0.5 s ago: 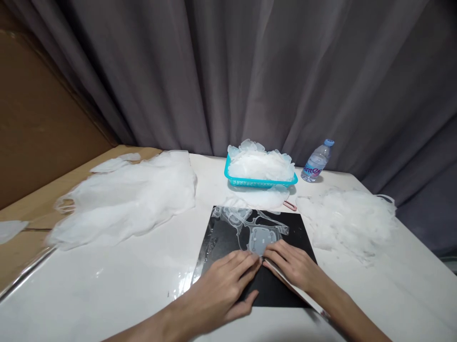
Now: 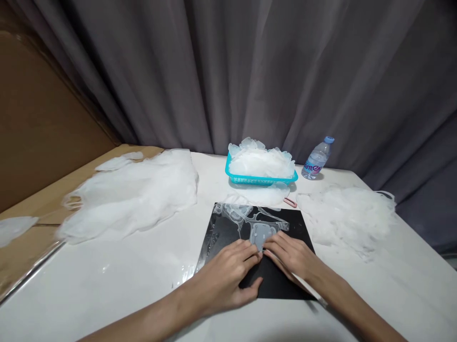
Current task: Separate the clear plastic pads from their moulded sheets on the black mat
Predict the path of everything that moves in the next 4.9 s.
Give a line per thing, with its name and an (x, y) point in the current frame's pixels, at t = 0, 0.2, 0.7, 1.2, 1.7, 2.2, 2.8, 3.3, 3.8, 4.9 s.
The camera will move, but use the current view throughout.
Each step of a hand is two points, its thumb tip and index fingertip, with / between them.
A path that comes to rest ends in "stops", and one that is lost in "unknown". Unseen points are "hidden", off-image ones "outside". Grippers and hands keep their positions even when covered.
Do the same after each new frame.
white craft knife: (303, 283) (304, 256) (313, 240) (296, 239) (276, 225) (272, 213) (286, 210) (279, 213) (275, 237) (322, 258)
clear plastic sheet skeleton: (246, 217) (246, 217) (250, 217) (250, 214) (252, 215) (259, 214) (265, 220) (261, 227) (259, 227) (270, 240)
clear plastic pad stack: (262, 235) (261, 231) (266, 224) (258, 239) (257, 242) (259, 226) (252, 226) (250, 229) (250, 230) (238, 236)
left hand: (260, 279)/(265, 264) (263, 276)/(264, 265) (260, 220)/(263, 237) (266, 226)/(255, 239) (263, 228)/(256, 238) (260, 220)/(259, 226) (259, 217)/(257, 219) (257, 219)/(253, 225) (256, 216)/(253, 224) (230, 209)/(245, 219)
right hand: (266, 251)/(261, 250) (276, 230)/(270, 233) (275, 224)/(269, 225) (283, 213)/(270, 216) (257, 221)/(260, 227) (269, 205)/(270, 207) (262, 213)/(266, 220) (255, 220)/(258, 224) (258, 216)/(260, 221) (298, 261)/(305, 272)

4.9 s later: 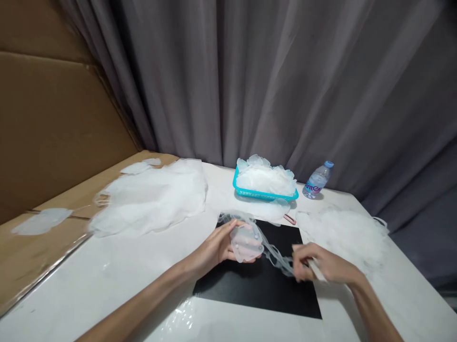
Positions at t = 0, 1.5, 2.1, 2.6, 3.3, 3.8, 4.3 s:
white craft knife: (316, 270) (397, 229) (337, 234) (293, 255) (294, 249) stops
clear plastic pad stack: (246, 242) (246, 243) (248, 243) (237, 247) (234, 243) (242, 245) (241, 239)
clear plastic pad: hidden hidden hidden hidden (262, 209) (250, 242) hidden
left hand: (240, 219)/(251, 229) (227, 213)/(255, 226) (222, 209)/(257, 225) (245, 244)/(248, 237) (240, 230)/(243, 222) (246, 239)/(245, 249) (246, 236)/(243, 239)
right hand: (295, 273)/(301, 285) (392, 227)/(401, 214) (329, 224)/(333, 215) (291, 253)/(289, 234) (267, 210)/(260, 211) (261, 228)/(255, 231) (268, 216)/(265, 210)

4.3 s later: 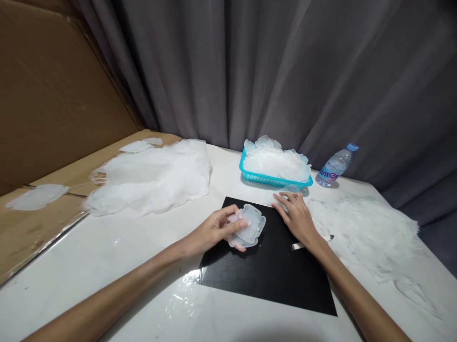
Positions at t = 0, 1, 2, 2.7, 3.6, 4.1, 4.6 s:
clear plastic pad: (280, 199) (246, 219) hidden hidden hidden hidden hidden
clear plastic pad: hidden hidden (288, 186) (246, 225) hidden hidden hidden
clear plastic pad: hidden hidden hidden hidden hidden (280, 200) (270, 202)
left hand: (251, 223)/(247, 226) (243, 210)/(248, 206) (240, 208)/(250, 213) (235, 202)/(249, 206) (250, 230)/(246, 208) (249, 228)/(245, 208) (249, 225)/(246, 212)
right hand: (276, 202)/(272, 196) (254, 250)/(243, 218) (301, 186)/(298, 189) (261, 239)/(253, 233) (281, 200)/(282, 197) (286, 204)/(284, 207) (284, 199)/(283, 208)

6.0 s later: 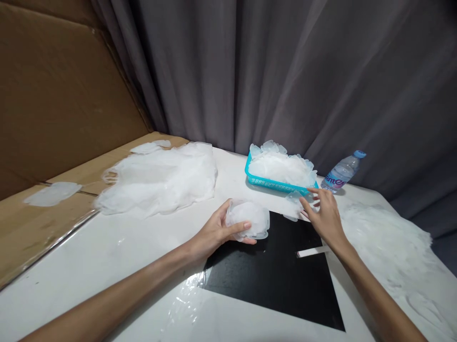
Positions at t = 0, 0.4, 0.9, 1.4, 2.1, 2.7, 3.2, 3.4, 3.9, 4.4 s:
clear plastic pad stack: (248, 220) (251, 223) (250, 224) (251, 228) (252, 230) (253, 232) (250, 232) stops
clear plastic pad: (297, 200) (298, 201) (296, 201) (297, 202) (303, 195) (262, 230) (251, 234) (249, 231) hidden hidden
left hand: (253, 223)/(252, 205) (256, 226)/(256, 210) (254, 226)/(244, 192) (256, 229)/(255, 207) (257, 228)/(258, 215) (255, 226)/(257, 221) (249, 215)/(255, 215) (245, 208)/(254, 211) (258, 232)/(254, 213) (257, 227)/(254, 217)
right hand: (301, 197)/(306, 191) (300, 201)/(307, 200) (291, 209)/(292, 205) (290, 209)/(288, 203) (315, 192)/(312, 192) (271, 223)/(266, 222) (264, 245)/(250, 242) (274, 244)/(250, 236) (291, 212)/(291, 207) (297, 201)/(298, 201)

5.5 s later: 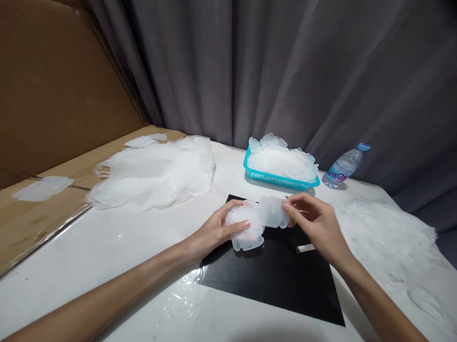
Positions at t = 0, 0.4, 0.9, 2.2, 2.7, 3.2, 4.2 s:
clear plastic pad stack: (245, 226) (244, 224) (249, 225) (237, 211) (237, 213) (238, 214) (240, 223)
clear plastic pad: (273, 212) (254, 220) (263, 226) (272, 225) (270, 224) (270, 225) (246, 218)
left hand: (253, 222)/(251, 208) (245, 206)/(250, 203) (253, 227)/(249, 207) (241, 201)/(241, 195) (242, 202)/(241, 197) (243, 203)/(242, 198) (248, 211)/(249, 208)
right hand: (283, 205)/(283, 208) (261, 237)/(252, 233) (282, 212)/(280, 208) (283, 221)/(282, 225) (284, 214)/(277, 222) (278, 223)/(279, 223) (258, 212)/(255, 212)

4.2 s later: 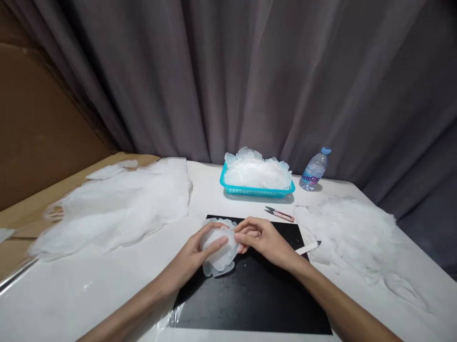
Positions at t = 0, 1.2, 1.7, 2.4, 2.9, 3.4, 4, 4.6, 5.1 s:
white craft knife: (306, 249) (288, 253) (288, 257) (289, 257) (290, 230) (296, 239) (283, 276) (297, 232) (313, 283)
moulded sheet of clear pads: hidden (128, 199) (128, 199) (127, 200) (120, 147) (239, 227) (244, 284) (247, 267) (243, 257)
left hand: (226, 234)/(229, 230) (199, 157)/(195, 149) (104, 176)/(100, 168) (118, 179)/(113, 176) (120, 118)/(133, 126) (202, 217)/(213, 219) (202, 244)/(196, 250) (226, 243)/(218, 236) (213, 305)/(209, 266)
right hand: (234, 235)/(235, 233) (292, 259)/(291, 255) (286, 260)/(290, 260) (284, 260)/(289, 261) (284, 232)/(285, 236) (285, 231)/(281, 233) (275, 283)/(281, 284) (286, 237)/(291, 238) (289, 269)/(283, 275)

